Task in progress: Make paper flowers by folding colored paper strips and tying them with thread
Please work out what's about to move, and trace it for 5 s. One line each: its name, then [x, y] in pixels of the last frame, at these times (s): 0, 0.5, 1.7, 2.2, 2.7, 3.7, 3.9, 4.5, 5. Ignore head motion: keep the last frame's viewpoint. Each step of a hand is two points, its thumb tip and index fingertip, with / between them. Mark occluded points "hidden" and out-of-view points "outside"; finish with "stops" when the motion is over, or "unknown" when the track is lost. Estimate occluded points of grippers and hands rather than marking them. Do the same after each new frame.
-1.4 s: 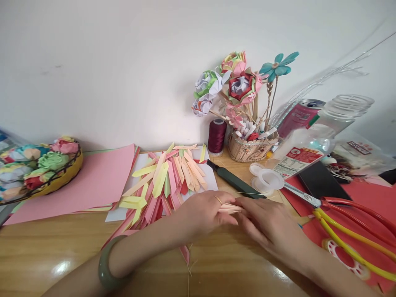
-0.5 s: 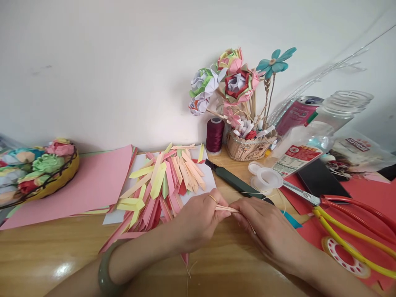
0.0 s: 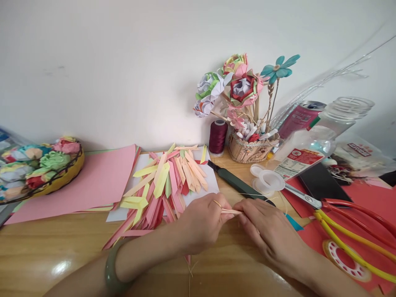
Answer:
peach folded paper flower tied with thread: [236, 213] [238, 215] [230, 205] [228, 204] [230, 208] [230, 212] [230, 211] [224, 200] [226, 204]
left hand: [231, 212]/[229, 214] [225, 215]/[229, 220] [229, 211]/[231, 202] [228, 211]/[227, 201] [229, 213]/[227, 203] [227, 217]/[228, 207] [228, 215]/[228, 205] [226, 204]/[222, 196] [228, 210]/[225, 201]
right hand: [240, 214]/[233, 219] [245, 214]/[235, 224] [232, 227]/[229, 185] [241, 215]/[232, 192] [241, 208]/[231, 203] [242, 216]/[235, 218] [241, 217]/[232, 214] [238, 212]/[234, 196] [239, 209]/[233, 209]

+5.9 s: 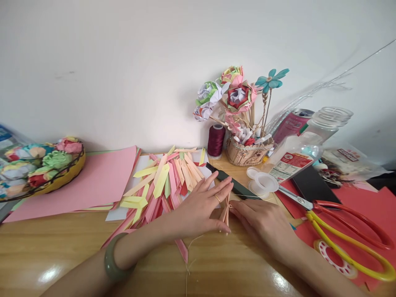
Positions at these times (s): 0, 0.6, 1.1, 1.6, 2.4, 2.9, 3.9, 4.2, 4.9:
peach folded paper flower tied with thread: [227, 207] [227, 209] [228, 211] [229, 210] [231, 211] [232, 214] [223, 203] [221, 204] [224, 210]
right hand: [234, 212]/[231, 213] [233, 213]/[228, 216] [236, 215]/[228, 213] [234, 215]/[231, 217] [241, 217]/[231, 215] [241, 222]/[235, 217] [249, 198]/[242, 190] [239, 211]/[235, 206] [234, 213]/[228, 208]

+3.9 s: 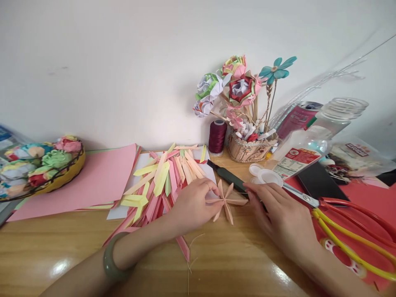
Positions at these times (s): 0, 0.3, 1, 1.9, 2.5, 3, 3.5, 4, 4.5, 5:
peach folded paper flower tied with thread: [225, 201] [223, 203] [226, 208] [227, 208] [235, 204] [240, 212] [239, 219] [240, 227] [240, 224] [238, 210]
left hand: [219, 198]/[218, 195] [207, 190]/[213, 191] [221, 206]/[225, 199] [219, 201]/[220, 203] [237, 211]/[231, 200] [232, 214]/[243, 212] [228, 217]/[238, 220] [229, 231]/[238, 235] [229, 223]/[237, 227] [236, 216]/[239, 212]
right hand: [252, 196]/[245, 188] [241, 210]/[237, 204] [236, 211]/[230, 206] [234, 206]/[235, 212] [246, 206]/[241, 205] [252, 214]/[251, 216] [249, 220]/[255, 235] [259, 237]/[262, 230] [251, 219]/[245, 214] [248, 220]/[246, 201]

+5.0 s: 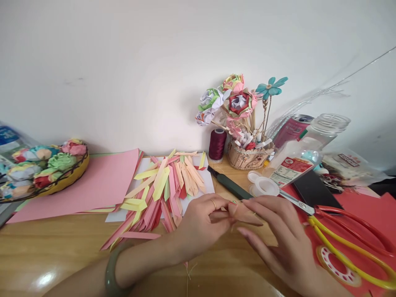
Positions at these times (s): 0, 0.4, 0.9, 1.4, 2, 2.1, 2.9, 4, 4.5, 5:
peach folded paper flower tied with thread: [237, 214] [237, 212] [235, 215] [238, 225] [235, 225] [235, 225] [234, 227] [234, 225] [236, 229] [235, 229]
left hand: [235, 221]/[237, 218] [232, 220]/[232, 211] [227, 217]/[230, 215] [235, 221]/[231, 212] [236, 221]/[231, 214] [236, 221]/[231, 213] [235, 222]/[232, 215] [236, 217]/[228, 216] stops
right hand: [246, 225]/[244, 206] [237, 216]/[235, 207] [238, 217]/[240, 215] [235, 217]/[240, 220] [236, 220]/[237, 220] [236, 219]/[237, 221] [234, 221]/[237, 223] [235, 217]/[233, 219] [234, 220]/[236, 218] [234, 217]/[238, 219]

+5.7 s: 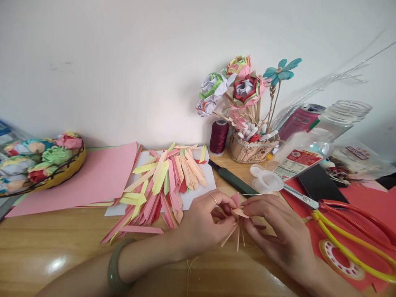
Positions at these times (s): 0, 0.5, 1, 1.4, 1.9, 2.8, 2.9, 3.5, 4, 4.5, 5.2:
peach folded paper flower tied with thread: [238, 219] [235, 216] [231, 214] [230, 207] [229, 201] [230, 205] [230, 203] [231, 214] [237, 212] [235, 209] [234, 220]
left hand: [238, 216]/[235, 213] [235, 211]/[232, 212] [223, 211]/[228, 214] [227, 199]/[226, 197] [226, 202]/[226, 202] [225, 197]/[226, 200] [225, 198]/[226, 199] [227, 215]/[232, 214] [239, 215]/[236, 206] [240, 215]/[237, 210] [235, 227]/[235, 224]
right hand: [244, 216]/[243, 218] [243, 213]/[240, 211] [238, 213]/[236, 216] [244, 210]/[238, 208] [238, 210]/[231, 194] [239, 207]/[233, 200] [243, 206]/[238, 202] [239, 209]/[234, 205] [244, 212]/[242, 207] [245, 213]/[242, 210] [242, 222]/[243, 229]

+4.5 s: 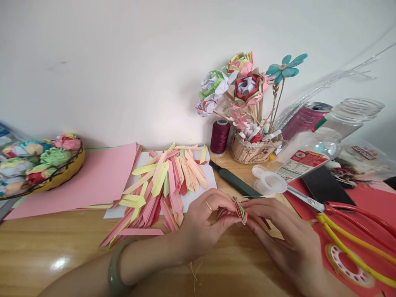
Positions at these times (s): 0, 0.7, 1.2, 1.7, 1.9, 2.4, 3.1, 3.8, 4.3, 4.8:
peach folded paper flower tied with thread: [237, 213] [236, 225] [239, 226] [236, 226] [235, 226] [232, 227] [233, 226] [230, 226] [231, 225] [234, 220]
left hand: [242, 220]/[239, 214] [237, 232]/[237, 229] [237, 220]/[233, 217] [235, 219]/[233, 213] [233, 220]/[232, 213] [231, 220]/[230, 215] [232, 217]/[231, 214] [228, 212]/[225, 212] [227, 214]/[224, 216] [226, 195]/[236, 197]
right hand: [247, 217]/[244, 215] [244, 226]/[246, 235] [239, 218]/[242, 221] [238, 218]/[239, 220] [236, 218]/[237, 217] [231, 220]/[234, 219] [232, 215]/[236, 215] [232, 211]/[238, 216] [241, 218]/[235, 217] [247, 212]/[245, 216]

